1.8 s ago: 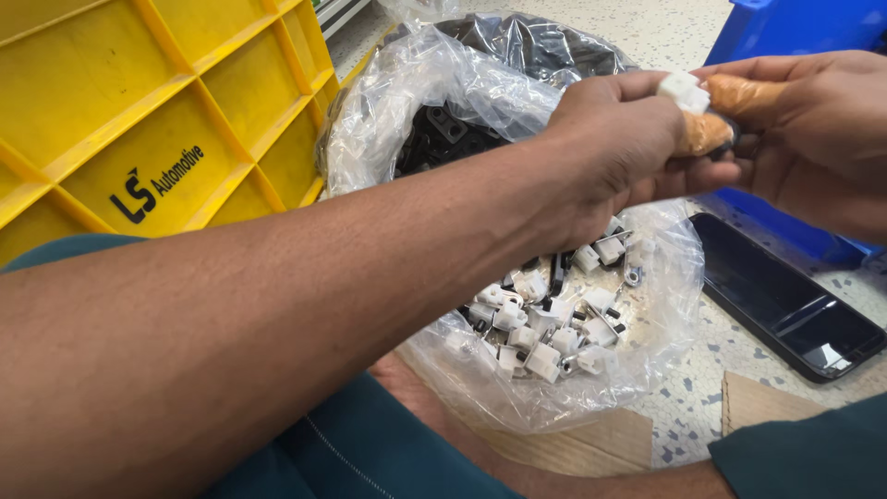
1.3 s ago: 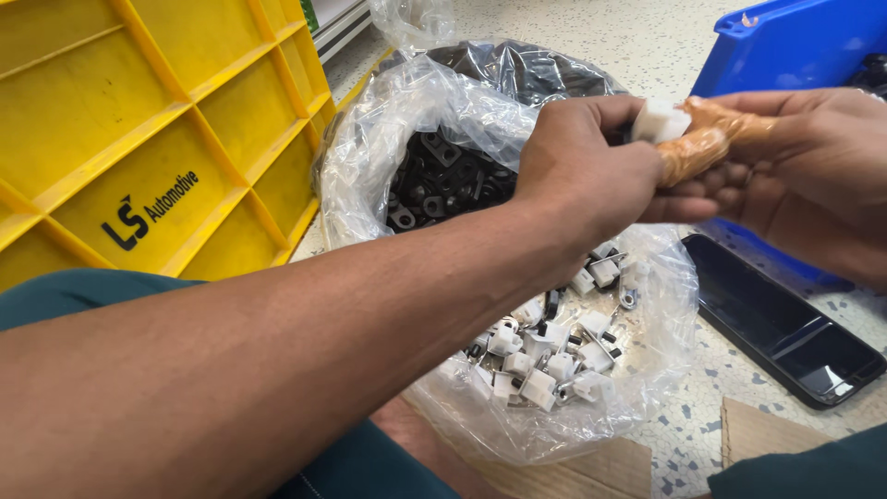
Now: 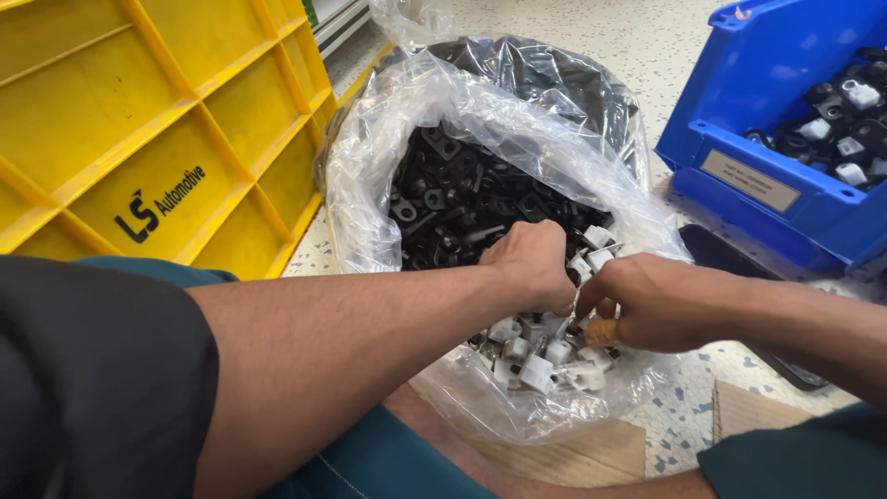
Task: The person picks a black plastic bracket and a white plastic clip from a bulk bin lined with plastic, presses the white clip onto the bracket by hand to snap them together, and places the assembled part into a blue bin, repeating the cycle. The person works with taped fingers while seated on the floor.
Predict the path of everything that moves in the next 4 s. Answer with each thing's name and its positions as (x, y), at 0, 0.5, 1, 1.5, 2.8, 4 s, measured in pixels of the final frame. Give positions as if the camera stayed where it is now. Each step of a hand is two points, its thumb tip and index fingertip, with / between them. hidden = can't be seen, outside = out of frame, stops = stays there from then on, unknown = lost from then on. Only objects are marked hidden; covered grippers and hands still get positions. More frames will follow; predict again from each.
black plastic bracket: hidden (571, 171) (610, 182) (630, 123) (640, 127) (669, 143)
white plastic clip: hidden (601, 177) (638, 157) (672, 116) (656, 81) (678, 109)
left hand: (567, 314)/(543, 281) (545, 166)/(561, 163) (599, 164)/(607, 173) (618, 144)/(632, 129) (617, 114)/(632, 82) (664, 79)/(693, 96)
right hand: (592, 338)/(583, 316) (650, 189)/(608, 153) (661, 176)/(652, 143) (699, 132)/(683, 110) (683, 121)/(667, 121) (716, 59)/(667, 88)

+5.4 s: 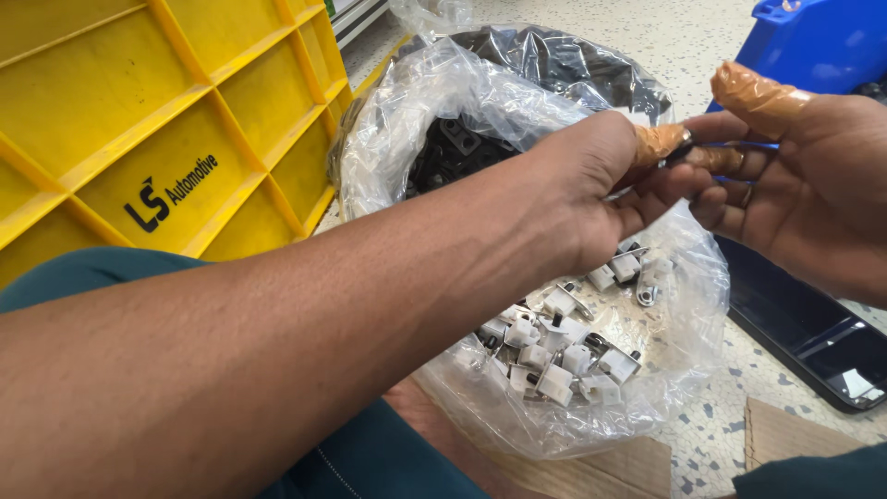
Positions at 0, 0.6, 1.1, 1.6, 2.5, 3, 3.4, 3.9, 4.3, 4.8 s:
black plastic bracket: (665, 161) (732, 179) (744, 173) hidden hidden hidden hidden hidden hidden hidden
white plastic clip: (636, 121) (686, 128) (695, 130) hidden hidden hidden hidden hidden hidden hidden
black plastic bracket: hidden hidden hidden hidden hidden (565, 113) (597, 87) (633, 128) (520, 90) (645, 148)
white plastic clip: hidden hidden hidden hidden hidden (587, 274) (674, 144) (699, 127) (685, 150) (700, 94)
black plastic bracket: hidden hidden hidden hidden hidden hidden (589, 100) (629, 139) (547, 298) (547, 298)
left hand: (689, 127)/(722, 132) (695, 165)/(706, 167) (698, 172)/(698, 162) (548, 55)/(539, 74) (506, 240)/(508, 224) (547, 86)/(549, 108) (568, 69)/(603, 89) (622, 91)/(650, 115) (550, 51)/(549, 72) (637, 162)/(645, 135)
right hand: (734, 90)/(701, 132) (739, 113)/(697, 121) (745, 124)/(698, 128) (878, 10)/(817, 38) (596, 337)/(554, 321) (565, 301)/(567, 265) (687, 105)/(651, 124) (715, 84)/(686, 85) (705, 141)/(669, 119) (720, 126)/(690, 84)

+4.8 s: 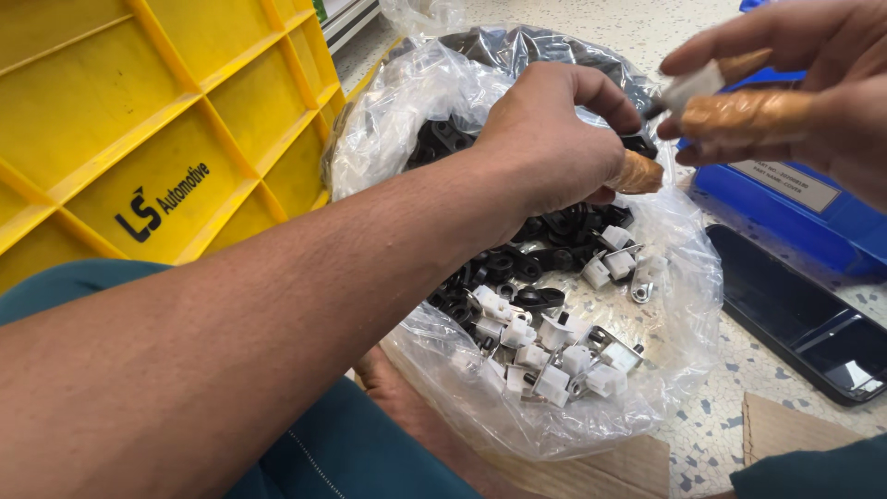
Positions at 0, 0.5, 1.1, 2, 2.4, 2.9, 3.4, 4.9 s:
black plastic bracket: (636, 146) (638, 71) (709, 78) (659, 102) (677, 157) (692, 126) (711, 159) (704, 149)
white plastic clip: (690, 90) (697, 86) (711, 132) (673, 49) (698, 124) (710, 86) (731, 124) (674, 105)
left hand: (629, 159)/(636, 132) (623, 120)/(627, 88) (680, 102)/(688, 61) (627, 90)/(657, 48) (680, 89)/(693, 114) (676, 87)/(707, 93) (700, 98)/(717, 112) (690, 124)/(705, 139)
right hand: (711, 121)/(680, 80) (721, 100)/(700, 70) (738, 80)/(679, 100) (737, 85)/(702, 79) (750, 74)/(691, 86) (726, 65)/(689, 73) (730, 72)/(671, 85) (722, 88)/(692, 102)

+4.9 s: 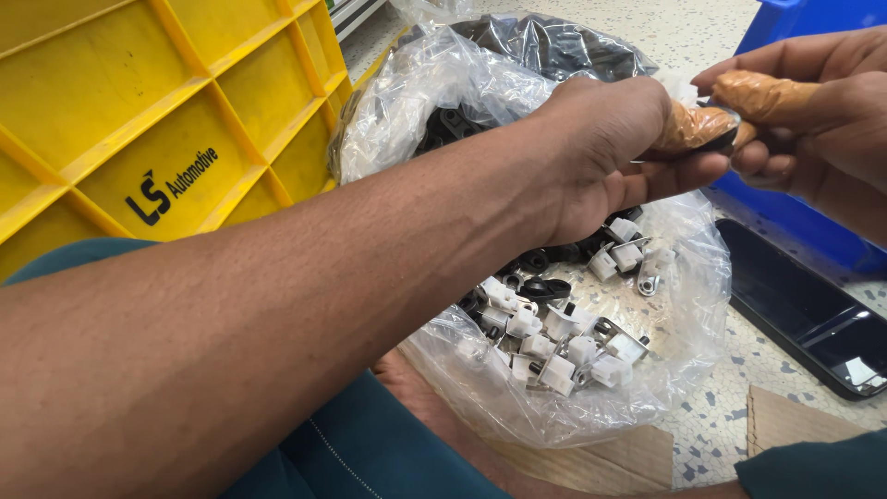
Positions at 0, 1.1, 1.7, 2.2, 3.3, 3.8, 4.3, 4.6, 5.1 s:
black plastic bracket: hidden hidden hidden (571, 68) (652, 117) (683, 44) (675, 105) (672, 142) (664, 110)
white plastic clip: hidden hidden hidden (627, 209) (687, 92) (707, 74) (697, 70) (693, 83) (674, 63)
left hand: (703, 115)/(717, 130) (556, 105)/(549, 102) (571, 241)/(562, 219) (578, 93)/(584, 95) (621, 104)/(630, 88) (657, 89)/(662, 63) (667, 72)/(677, 97) (645, 114)/(646, 113) (629, 91)/(652, 57)
right hand: (737, 79)/(705, 94) (739, 89)/(696, 77) (607, 362)/(609, 335) (616, 228)/(609, 201) (699, 116)/(671, 84) (737, 85)/(690, 87) (714, 86)/(703, 57) (718, 102)/(703, 76) (721, 87)/(691, 84)

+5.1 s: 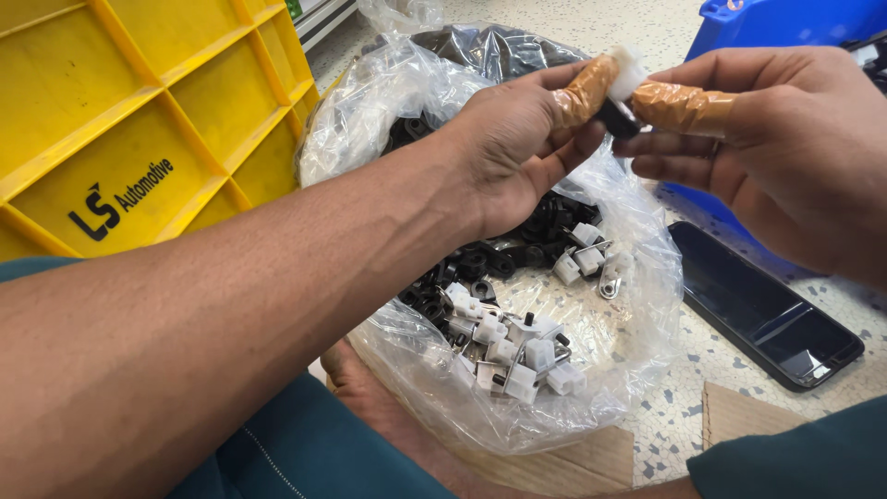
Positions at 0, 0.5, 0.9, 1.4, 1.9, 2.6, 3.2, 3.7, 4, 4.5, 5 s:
black plastic bracket: (618, 119) (641, 162) (654, 132) (661, 163) (676, 192) (638, 175) (604, 159) (616, 185) (635, 196) (646, 183) (645, 172)
white plastic clip: (625, 75) (654, 130) (657, 98) (675, 133) (692, 160) (643, 97) (564, 123) (592, 138) (600, 145) (618, 132) (613, 122)
left hand: (585, 101)/(606, 69) (632, 106)/(640, 129) (638, 93)/(666, 99) (654, 100)/(670, 121) (666, 125)/(675, 142) (633, 98)/(611, 124) (599, 141)/(612, 146) (611, 149)/(628, 175) (629, 150)/(641, 182) (640, 156)/(648, 173) (637, 154)/(644, 165)
right hand: (668, 98)/(642, 95) (683, 91)/(651, 87) (678, 73)/(638, 87) (682, 72)/(620, 106) (684, 91)/(624, 105) (653, 120)/(632, 128) (637, 134)/(606, 156) (640, 148)/(613, 148) (631, 140)/(611, 148) (657, 128)/(628, 130) (660, 96)/(620, 125)

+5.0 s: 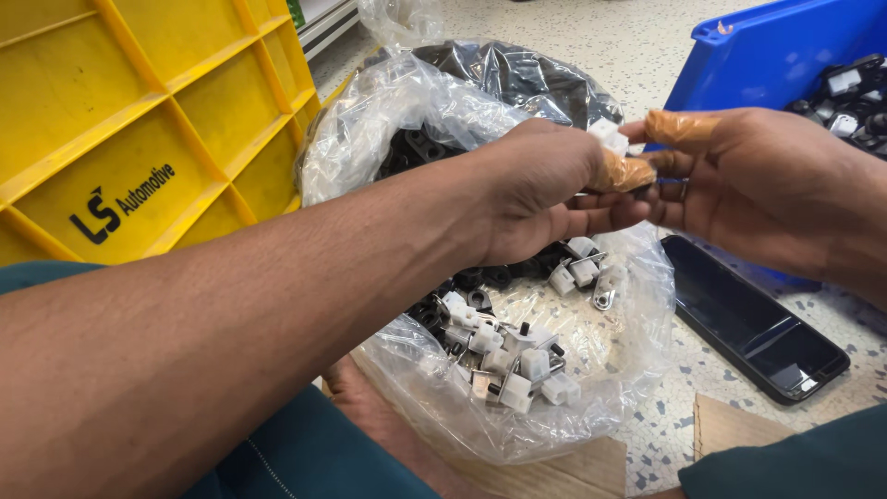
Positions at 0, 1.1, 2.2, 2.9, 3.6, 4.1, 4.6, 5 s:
black plastic bracket: hidden hidden (592, 110) (647, 103) (618, 162) (615, 128) (626, 172) (648, 127)
white plastic clip: hidden (547, 346) (636, 127) (648, 154) (648, 102) (617, 91) (631, 140) (657, 91)
left hand: (631, 169)/(638, 180) (464, 309)/(486, 294) (585, 140)/(591, 127) (598, 121)/(623, 105) (611, 137)/(614, 133) (594, 109)/(601, 94) (619, 118)/(627, 140) (628, 96)/(657, 100)
right hand: (653, 114)/(615, 140) (551, 363)/(544, 343) (634, 151)/(614, 119) (663, 142)/(627, 135) (663, 122)/(652, 99) (657, 120)/(626, 121) (683, 97)/(650, 103) (681, 79)/(636, 76)

